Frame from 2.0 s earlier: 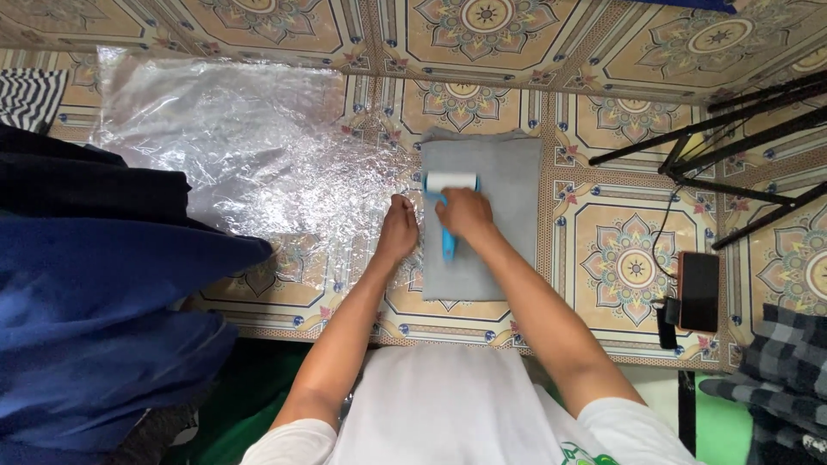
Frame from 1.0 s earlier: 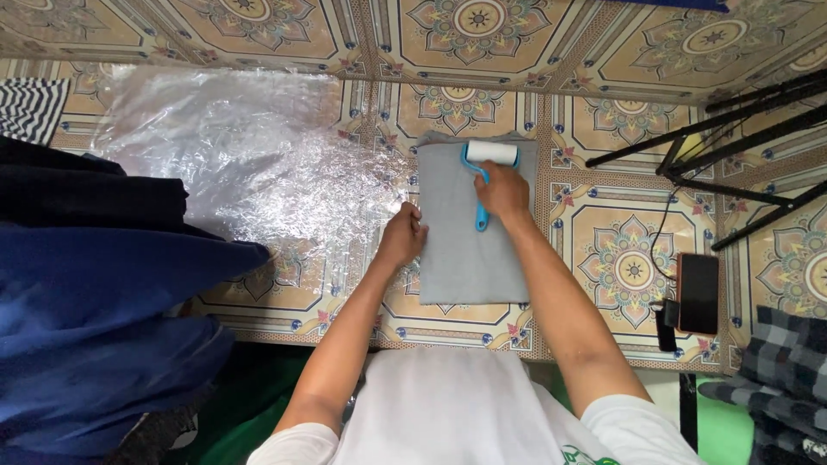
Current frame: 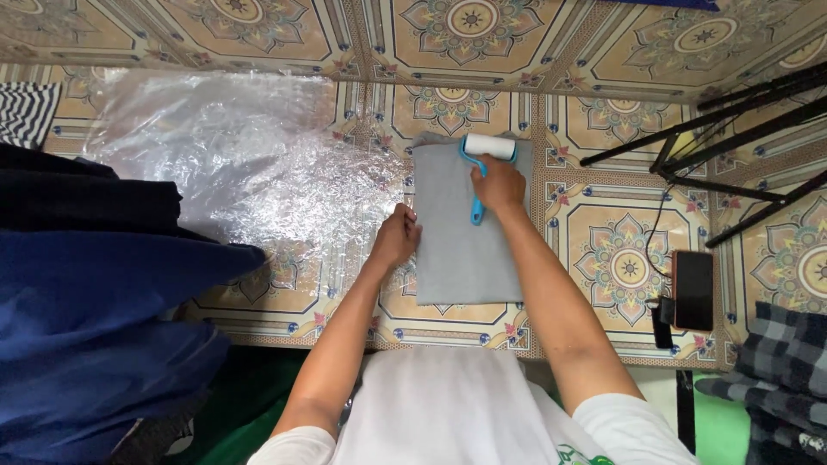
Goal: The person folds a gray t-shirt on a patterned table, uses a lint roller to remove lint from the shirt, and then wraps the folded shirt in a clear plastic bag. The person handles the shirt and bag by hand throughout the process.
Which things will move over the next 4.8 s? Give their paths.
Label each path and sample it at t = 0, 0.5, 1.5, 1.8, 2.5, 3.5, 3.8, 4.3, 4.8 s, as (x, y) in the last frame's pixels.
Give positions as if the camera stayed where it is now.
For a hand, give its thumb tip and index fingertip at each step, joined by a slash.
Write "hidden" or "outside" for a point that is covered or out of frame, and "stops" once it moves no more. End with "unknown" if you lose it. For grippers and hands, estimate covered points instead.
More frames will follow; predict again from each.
gray t-shirt: (472, 220) (472, 220) (472, 220) (472, 220) (472, 220) (479, 199) (475, 221) stops
blue lint roller: (485, 169) (499, 282) (510, 179) (510, 252) (586, 257) (598, 220) stops
left hand: (417, 229)/(412, 223) (417, 228)/(412, 222) (416, 228)/(413, 224) (417, 228)/(414, 225) (450, 296)/(448, 278) (437, 252)/(445, 243) (442, 221)/(447, 217) (432, 191)/(427, 169) (461, 210)/(456, 179)
right hand: (475, 168)/(477, 160) (489, 275)/(490, 268) (499, 176)/(501, 167) (500, 244)/(497, 240) (566, 256)/(586, 246) (520, 240)/(522, 235) (520, 230)/(516, 224) (517, 176)/(517, 161) (470, 211)/(480, 184)

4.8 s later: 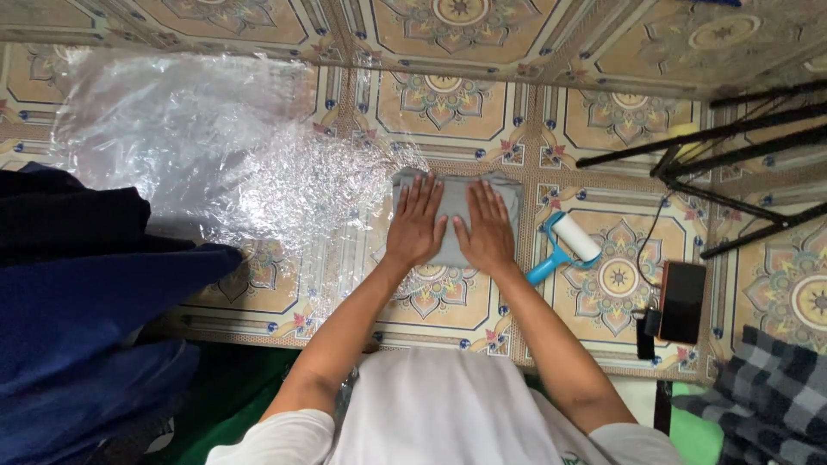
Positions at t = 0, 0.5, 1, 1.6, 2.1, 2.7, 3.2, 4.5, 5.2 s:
left hand: (445, 217)/(441, 183) (446, 215)/(437, 181) (446, 215)/(437, 181) (446, 216)/(437, 183) (446, 216)/(437, 183) (445, 216)/(436, 183) (445, 217)/(436, 184) (432, 223)/(421, 187) (414, 215)/(399, 186)
right hand: (455, 218)/(467, 188) (511, 199)/(523, 174) (508, 214)/(517, 219) (511, 194)/(513, 191) (528, 186)/(524, 184) (515, 189)/(518, 187) (519, 187)/(534, 177) (497, 216)/(510, 189) (554, 241)/(560, 225)

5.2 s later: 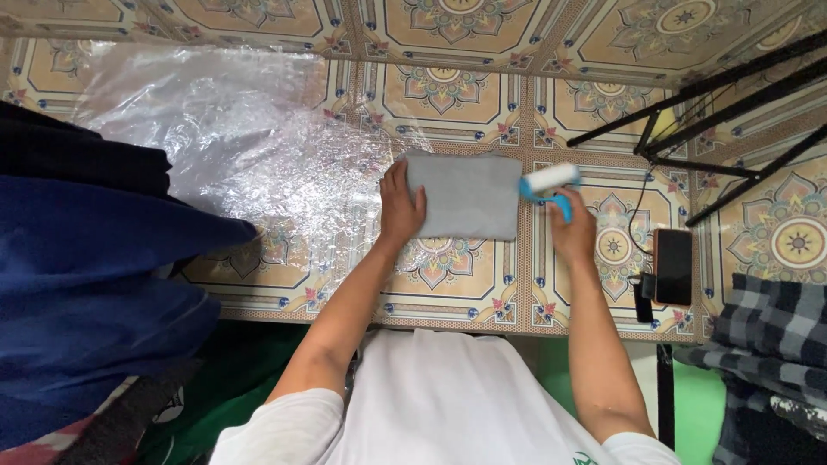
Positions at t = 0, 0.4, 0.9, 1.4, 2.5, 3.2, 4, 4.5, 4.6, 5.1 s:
gray t-shirt: (461, 198) (461, 198) (461, 198) (461, 198) (461, 198) (461, 198) (458, 196) (473, 190) stops
blue lint roller: (557, 194) (471, 186) (480, 203) (455, 218) (473, 223) (496, 188) (574, 204) stops
left hand: (420, 189)/(405, 161) (412, 187)/(401, 187) (407, 190)/(401, 189) (404, 187)/(402, 189) (403, 182)/(399, 187) (403, 183)/(398, 187) (429, 191)/(409, 184) (447, 212)/(466, 175) (457, 205)/(467, 172) (437, 181)/(428, 182)
right hand: (551, 207)/(555, 192) (472, 191)/(464, 184) (475, 207)/(469, 201) (446, 211)/(444, 206) (464, 213)/(465, 212) (488, 186)/(489, 181) (522, 197)/(527, 185) (457, 190)/(465, 180) (473, 189)/(475, 173) (523, 167)/(524, 165)

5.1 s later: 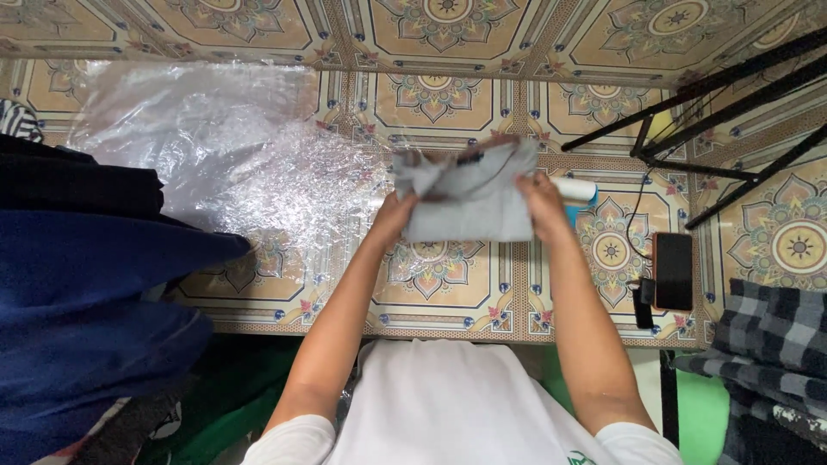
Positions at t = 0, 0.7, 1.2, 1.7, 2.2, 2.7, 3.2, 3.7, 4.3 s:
gray t-shirt: (467, 194) (465, 213) stops
blue lint roller: (570, 209) (570, 209) (569, 212) (508, 251) (497, 233) (464, 249) (441, 238) (432, 214) (429, 180)
left hand: (427, 192)/(419, 192) (422, 177)/(417, 184) (432, 199)/(422, 180) (424, 170)/(423, 164) (411, 188)/(407, 175) (405, 186)/(404, 187) (408, 187)/(405, 184) (406, 187)/(404, 185) (416, 226)/(409, 218)
right hand: (513, 175)/(514, 173) (501, 199)/(515, 192) (561, 223)/(577, 207) (506, 252)/(506, 242) (496, 227)/(496, 222) (456, 248)/(454, 241) (433, 238)/(434, 226) (422, 219)/(422, 208) (425, 181)/(425, 174)

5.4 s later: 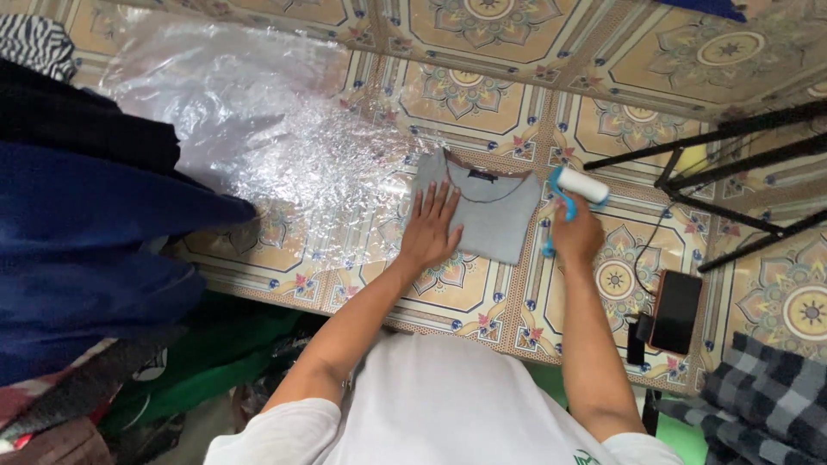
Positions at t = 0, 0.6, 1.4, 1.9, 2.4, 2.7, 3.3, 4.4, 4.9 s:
gray t-shirt: (474, 209) (470, 208) (522, 228) (526, 235) (528, 237) (529, 239) (531, 242) stops
blue lint roller: (572, 204) (604, 209) stops
clear plastic bag: (329, 169) (329, 169) (353, 174) (366, 165) (364, 158) (367, 164) (371, 181) (362, 199) (349, 196)
left hand: (461, 226)/(458, 191) (454, 246)/(454, 207) (402, 248)/(410, 219) (433, 243)/(429, 202) (436, 233)/(422, 198) (447, 228)/(421, 199) (445, 236)/(442, 234) (426, 235)/(423, 230) (416, 237)/(421, 232)
right hand: (560, 206)/(565, 198) (454, 205)/(484, 158) (523, 210)/(559, 199) (527, 229)/(551, 220) (533, 232)/(548, 225) (534, 234)/(550, 228) (541, 235)/(557, 232) (444, 254)/(434, 244) (527, 245)/(571, 239)

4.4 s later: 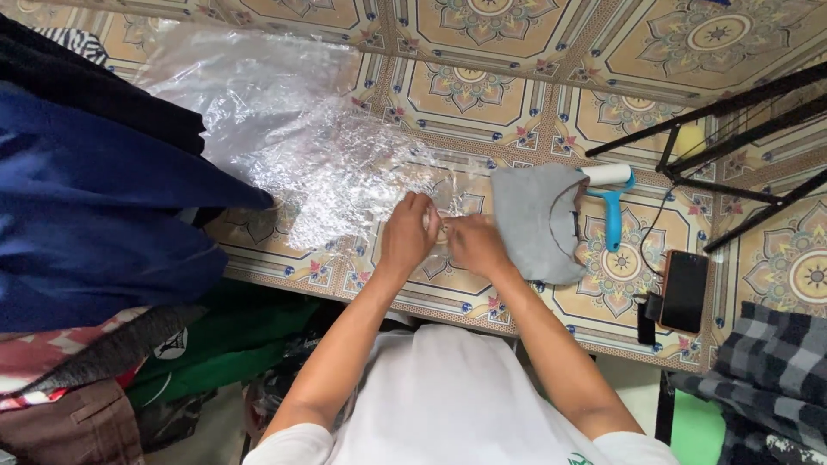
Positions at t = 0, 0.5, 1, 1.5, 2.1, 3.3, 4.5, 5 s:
gray t-shirt: (539, 222) (535, 225) (521, 230) (492, 250) (456, 216) (463, 208) (419, 198) (411, 192)
clear plastic bag: (372, 187) (359, 183) (356, 183) (398, 217) (421, 218) (434, 215) stops
left hand: (435, 212)/(432, 208) (425, 215)/(430, 209) (428, 225)/(444, 195) (450, 248)/(479, 215) (472, 281)/(496, 240) (445, 275)/(450, 256) (438, 232)/(451, 213) (429, 210)/(429, 180)
right hand: (451, 237)/(442, 228) (532, 227)/(575, 222) (536, 225)/(544, 210) (487, 242)/(486, 225) (491, 211)/(483, 209) (461, 201)/(485, 203) (458, 224)/(443, 227) (432, 219)/(429, 230)

